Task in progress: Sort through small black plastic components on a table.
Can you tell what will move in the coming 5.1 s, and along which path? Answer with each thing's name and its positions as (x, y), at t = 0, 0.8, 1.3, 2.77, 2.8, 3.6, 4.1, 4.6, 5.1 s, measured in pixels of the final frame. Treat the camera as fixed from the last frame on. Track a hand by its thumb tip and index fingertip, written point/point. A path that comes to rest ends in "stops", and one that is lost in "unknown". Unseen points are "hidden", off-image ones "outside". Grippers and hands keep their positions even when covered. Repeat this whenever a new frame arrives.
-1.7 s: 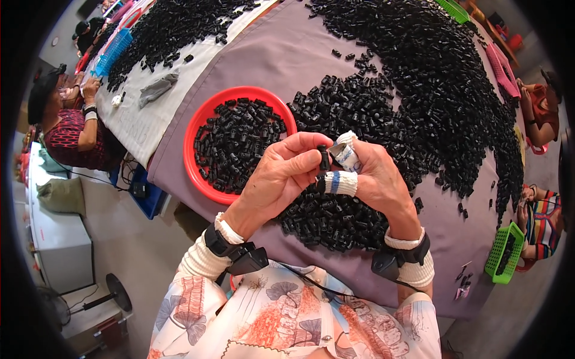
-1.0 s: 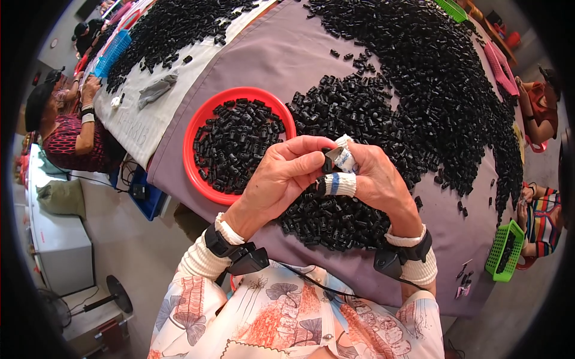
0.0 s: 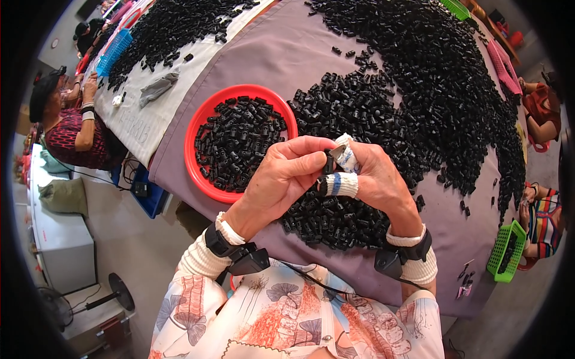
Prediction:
small metal trimming blade: (338, 153) (357, 144) (366, 151) (376, 152) (376, 153) (383, 157) (372, 153) (354, 144) (349, 147)
small black plastic component: (329, 163) (295, 154) hidden hidden hidden hidden hidden hidden hidden
left hand: (317, 153)/(332, 143) (287, 145)/(295, 137) (329, 204)/(328, 192) (336, 142)/(346, 133) (336, 142)/(347, 134) (341, 143)/(348, 137) (328, 140)/(345, 128) (330, 143)/(347, 131) (331, 145)/(348, 133)
right hand: (323, 184)/(335, 170) (340, 169)/(346, 153) (354, 169)/(360, 163) (346, 164)/(356, 147) (347, 164)/(356, 148) (350, 168)/(360, 149) (343, 173)/(358, 155) (337, 177)/(355, 159) (335, 179)/(358, 163)

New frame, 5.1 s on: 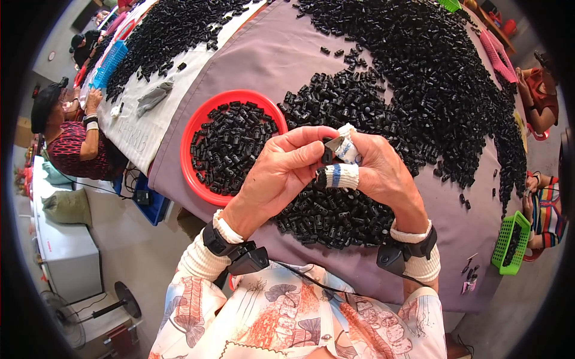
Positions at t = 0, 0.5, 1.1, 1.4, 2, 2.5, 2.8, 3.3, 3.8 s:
small metal trimming blade: (334, 144) (332, 147) (332, 141) (331, 144) (338, 140) (329, 142) (321, 146) (322, 149) (323, 151)
small black plastic component: (327, 151) (328, 150) (324, 150) (325, 153) (329, 146) (290, 154) (305, 155) (314, 160) (314, 161)
left hand: (314, 143)/(332, 130) (320, 142)/(334, 131) (312, 141)/(329, 129) (314, 141)/(330, 131) (321, 147)/(330, 131) (284, 143)/(298, 136) (292, 140)/(310, 135) (302, 147)/(318, 139) (307, 148)/(321, 141)
right hand: (320, 177)/(345, 160) (320, 172)/(338, 160) (317, 177)/(336, 159) (316, 176)/(337, 158) (319, 175)/(335, 157) (314, 170)/(327, 156) (308, 177)/(322, 158) (312, 178)/(325, 160) (313, 179)/(329, 162)

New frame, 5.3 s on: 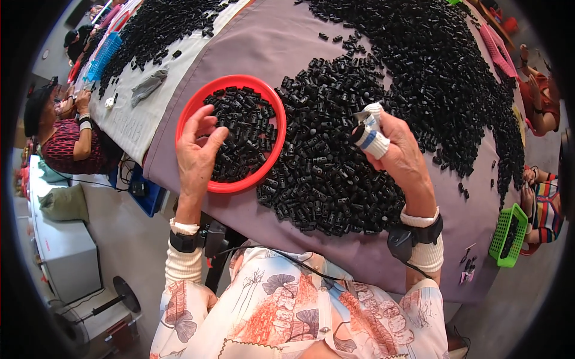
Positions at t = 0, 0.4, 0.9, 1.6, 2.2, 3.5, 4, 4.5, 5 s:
small metal trimming blade: (361, 117) (383, 115) (385, 118) (364, 117) (345, 113) (355, 119) (356, 119) (354, 126) (345, 124)
left hand: (226, 128)/(222, 112) (330, 175)/(335, 164) (320, 130)/(327, 119) (303, 120)/(319, 107) (299, 113)/(322, 116) (324, 132)/(334, 111) (321, 130)/(330, 111) (311, 124)/(328, 104) (317, 124)/(334, 108)
right hand: (354, 136)/(354, 130) (375, 131)/(369, 131) (377, 131)/(369, 122) (347, 138)/(343, 122) (336, 133)/(335, 126) (329, 152)/(341, 127) (330, 148)/(343, 126) (330, 153)/(346, 132) (327, 158)/(341, 140)

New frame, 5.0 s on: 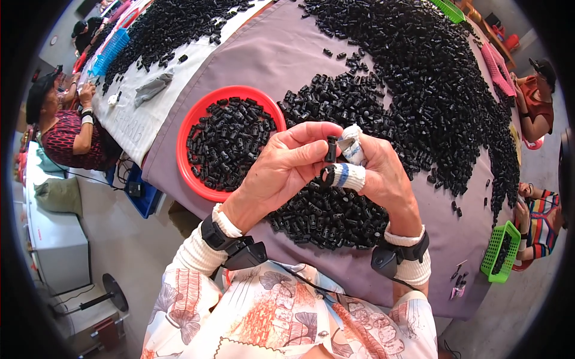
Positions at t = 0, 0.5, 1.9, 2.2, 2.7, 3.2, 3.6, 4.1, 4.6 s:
small metal trimming blade: (344, 144) (343, 145) (360, 132) (359, 139) (355, 150) (354, 138) (326, 118) (317, 106) (327, 114)
small black plastic component: (331, 150) (333, 152) (220, 139) (202, 142) hidden hidden hidden hidden hidden
small black plastic component: hidden hidden hidden hidden hidden (307, 138) (313, 133) (306, 118) (308, 123)
left hand: (318, 143)/(334, 128) (322, 144)/(335, 131) (210, 134)/(219, 124) (192, 135)/(196, 128) (320, 181)/(324, 168) (300, 133)/(309, 132) (297, 127)/(311, 119) (292, 109)/(309, 97) (297, 120)/(309, 109)
right hand: (325, 175)/(339, 158) (326, 176)/(340, 159) (351, 152)/(358, 141) (350, 160)/(353, 147) (359, 162)/(364, 155) (345, 159)/(347, 143) (314, 143)/(322, 123) (307, 127)/(319, 113) (315, 138)/(325, 128)

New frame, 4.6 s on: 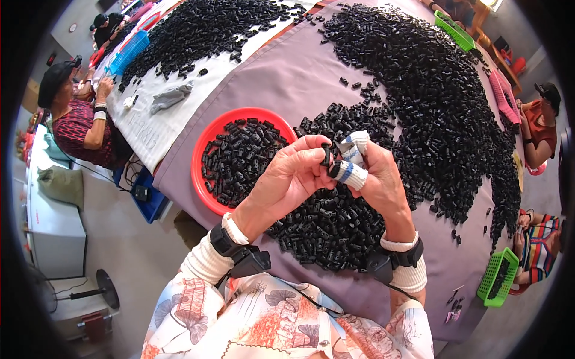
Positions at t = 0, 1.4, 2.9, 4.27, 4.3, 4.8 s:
small metal trimming blade: (344, 147) (360, 161) (346, 169) (342, 178) stops
small black plastic component: (326, 154) (335, 165) (336, 175) (335, 185) stops
left hand: (317, 152)/(328, 141) (324, 155)/(336, 149) (328, 163)/(337, 157) (329, 169)/(341, 166) (329, 169)/(341, 166) (329, 164)/(341, 163)
right hand: (332, 169)/(341, 159) (349, 180)/(350, 171) (329, 193)/(338, 181) (328, 200)/(342, 188) (327, 199)/(342, 188) (327, 195)/(342, 186)

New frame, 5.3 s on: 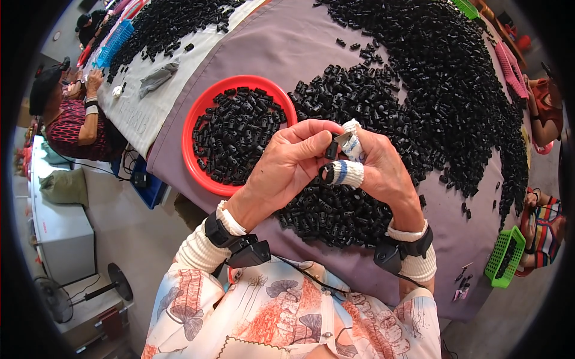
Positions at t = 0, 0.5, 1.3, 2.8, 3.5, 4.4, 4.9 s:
left hand: (321, 130)/(338, 129) (325, 135)/(339, 132) (330, 142)/(337, 130) (328, 140)/(339, 134) stops

